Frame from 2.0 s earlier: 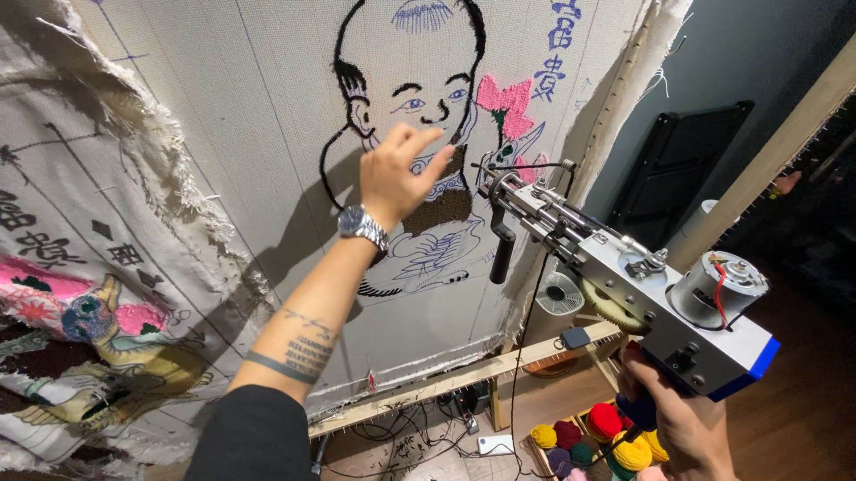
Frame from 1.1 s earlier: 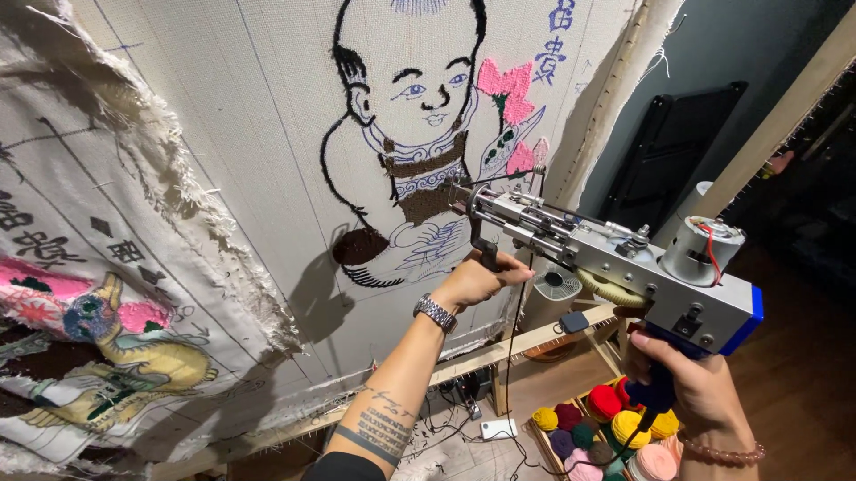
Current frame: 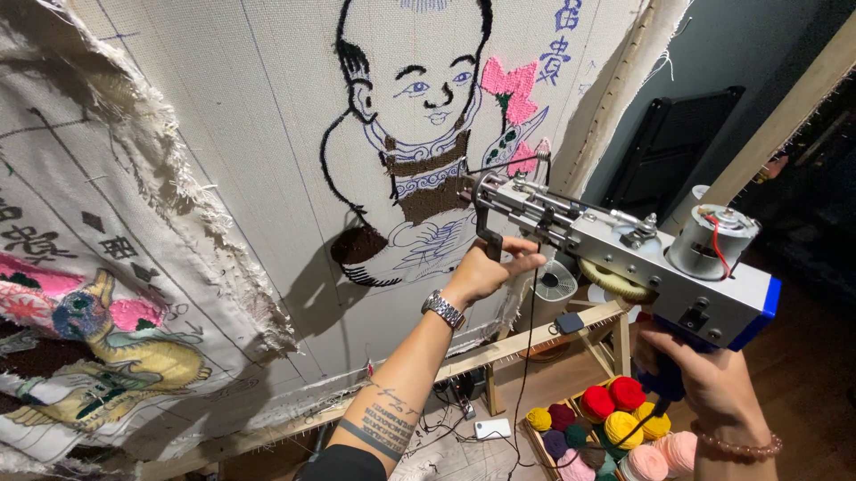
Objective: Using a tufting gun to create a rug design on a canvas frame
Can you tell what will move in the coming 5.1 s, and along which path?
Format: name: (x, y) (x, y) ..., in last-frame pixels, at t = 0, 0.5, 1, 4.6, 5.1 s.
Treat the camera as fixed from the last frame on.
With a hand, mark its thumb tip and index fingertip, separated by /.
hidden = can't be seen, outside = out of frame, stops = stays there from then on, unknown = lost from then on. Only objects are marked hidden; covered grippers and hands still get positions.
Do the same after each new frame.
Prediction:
silver and blue tufting gun: (631, 261) (586, 188) (573, 186) (549, 171) (546, 168)
black yarn strand: (530, 334) (490, 285) (494, 280) (495, 266) (489, 264)
left hand: (536, 263)/(537, 253) (518, 190)/(495, 180) (509, 189)/(494, 173) (497, 150)/(482, 164) (446, 159)/(458, 156)
right hand: (649, 339)/(655, 322) (627, 262)/(633, 207) (630, 250)/(652, 251) (630, 192)/(594, 130) (611, 219)/(594, 184)

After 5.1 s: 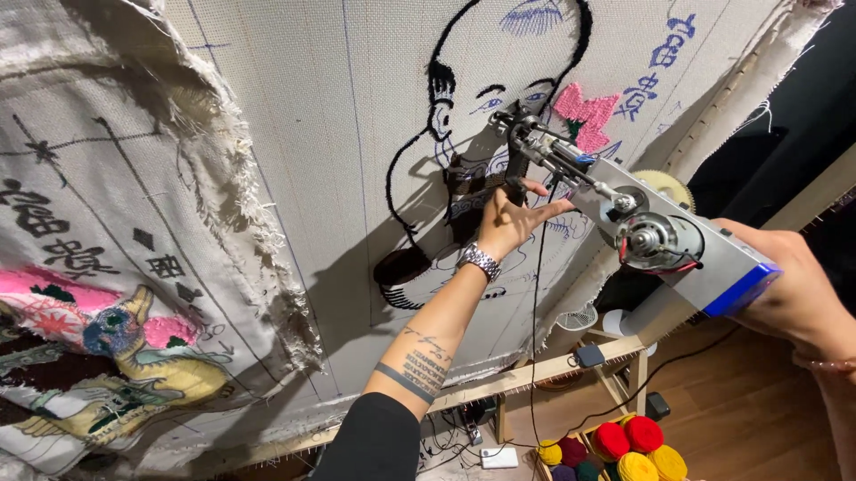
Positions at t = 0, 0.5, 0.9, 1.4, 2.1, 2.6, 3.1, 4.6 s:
silver and blue tufting gun: (629, 214) (627, 209) (627, 209) (634, 213) (757, 288) (764, 341) (779, 355) (753, 390)
black yarn strand: (536, 301) (551, 302) (535, 306) (537, 307) (557, 341) (429, 410) stops
left hand: (508, 189)/(520, 187) (551, 200)/(546, 194) (509, 185)/(540, 195) (563, 202)/(545, 200) (635, 265)/(624, 269) (536, 162)/(536, 134) (557, 144)/(539, 148) (571, 169)/(562, 154)
right hand: (711, 281)/(693, 240) (696, 285)/(713, 285) (672, 295)/(683, 273) (656, 301)/(661, 264) (745, 369)/(766, 383) (765, 439)/(747, 426) (785, 448)/(765, 432) (752, 473)/(757, 476)

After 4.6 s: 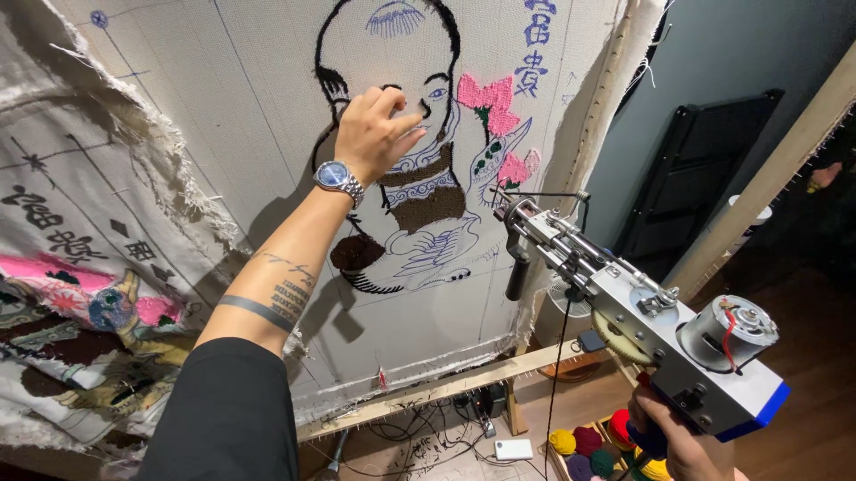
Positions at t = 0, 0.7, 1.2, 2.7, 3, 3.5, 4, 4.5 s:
silver and blue tufting gun: (642, 321) (506, 291) (380, 290) (387, 307) (383, 304) (385, 301) (376, 302) (381, 307)
left hand: (425, 132)/(413, 120) (439, 319)/(435, 311) (325, 333)/(342, 367) (327, 336)/(334, 347) (324, 332)/(329, 351) (331, 335)/(333, 352) (320, 336)/(324, 360) (319, 335)/(323, 366)
right hand: (640, 395)/(645, 398) (547, 346)/(550, 334) (427, 179)/(424, 158) (385, 154)/(401, 120) (384, 148)/(401, 113) (391, 155)/(403, 119) (410, 144)/(410, 123) (410, 114)/(405, 112)

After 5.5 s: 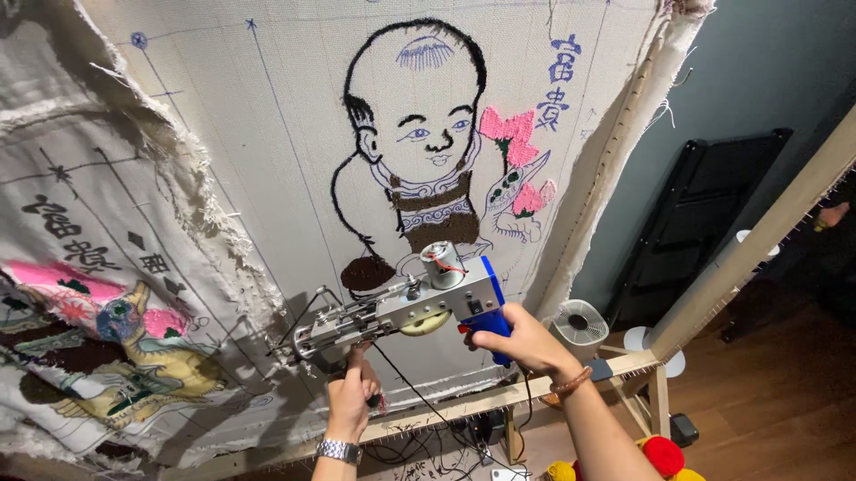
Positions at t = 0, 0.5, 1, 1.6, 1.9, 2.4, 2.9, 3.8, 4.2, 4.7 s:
silver and blue tufting gun: (417, 303) (502, 343) (562, 367) (580, 377) (578, 382) (582, 380) (581, 317) (486, 332) (513, 354) (522, 311)
black yarn strand: (415, 390) (415, 390) (415, 390) (415, 390) (415, 390) (415, 390) (509, 409) (613, 335) (552, 221) (405, 422)
left hand: (358, 356)/(361, 393) (427, 373)/(422, 366) (474, 383)/(463, 370) (478, 400)/(474, 379) (496, 397)/(480, 389) (500, 388)/(497, 395) (506, 351)/(510, 346) (421, 351)/(421, 363) (426, 356)/(426, 358) (435, 330)/(435, 335)
right hand: (480, 332)/(478, 331) (541, 387)/(559, 399) (605, 436)/(618, 437) (620, 445)/(629, 438) (619, 446)/(629, 446) (626, 442)/(632, 448) (517, 432)/(505, 388) (680, 267)/(684, 253) (640, 109)/(619, 87) (602, 285)/(554, 313)

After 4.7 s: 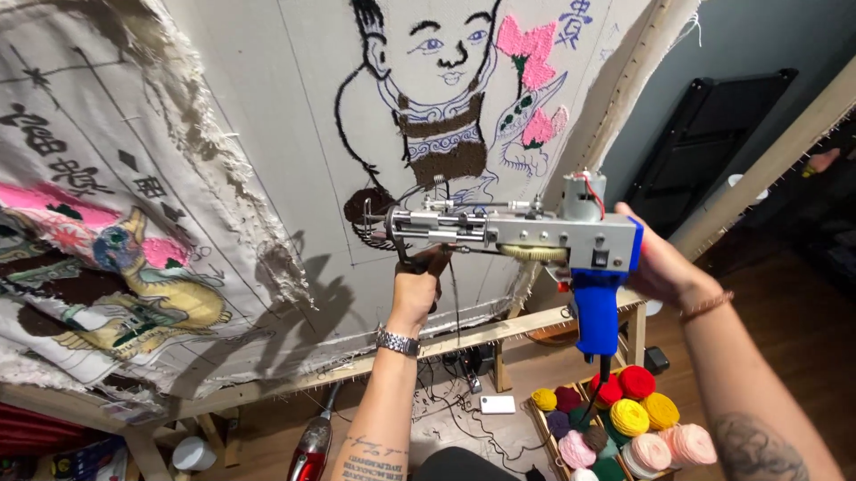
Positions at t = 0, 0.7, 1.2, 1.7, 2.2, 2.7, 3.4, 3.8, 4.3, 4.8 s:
silver and blue tufting gun: (539, 235) (567, 235) (574, 231) (581, 231) (599, 215) (621, 187) (615, 141) (613, 136) (591, 145) (587, 155)
black yarn strand: (456, 314) (456, 314) (456, 314) (456, 314) (458, 300) (470, 260) (463, 206) (461, 197) (450, 209) (450, 217)
left hand: (451, 255)/(451, 260) (475, 262)/(474, 259) (473, 265)/(474, 266) (488, 250)/(477, 244) (508, 221)/(495, 205) (527, 178)/(521, 165) (530, 141)/(519, 147) (529, 135)/(519, 145) (512, 144)/(504, 155) (510, 152)/(500, 162)
right hand: (622, 209)/(568, 239) (602, 277)/(600, 285) (611, 275)/(607, 285) (619, 289)/(616, 291) (611, 279)/(622, 291) (621, 255)/(628, 259) (608, 214)/(614, 216) (605, 208)/(607, 210) (589, 215)/(590, 209) (586, 222)/(589, 216)

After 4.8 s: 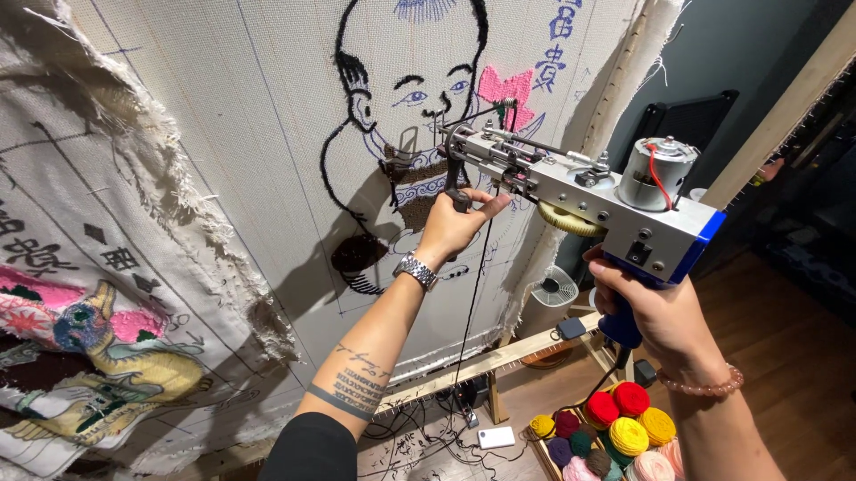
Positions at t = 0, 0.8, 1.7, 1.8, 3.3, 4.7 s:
silver and blue tufting gun: (586, 200) (587, 223) (590, 228) (591, 230) (582, 231) (601, 206)
black yarn strand: (476, 294) (485, 302) (490, 305) (493, 307) (454, 345) (481, 310)
left hand: (506, 199)/(495, 208) (509, 210)/(501, 225) (513, 217)/(503, 221) (515, 221)/(505, 222) (451, 285)/(451, 282) (514, 217)/(509, 213)
right hand: (596, 270)/(597, 263) (594, 290)/(596, 278) (598, 292)/(607, 303) (600, 291)/(606, 300) (595, 294)/(587, 285) (610, 279)/(621, 278)

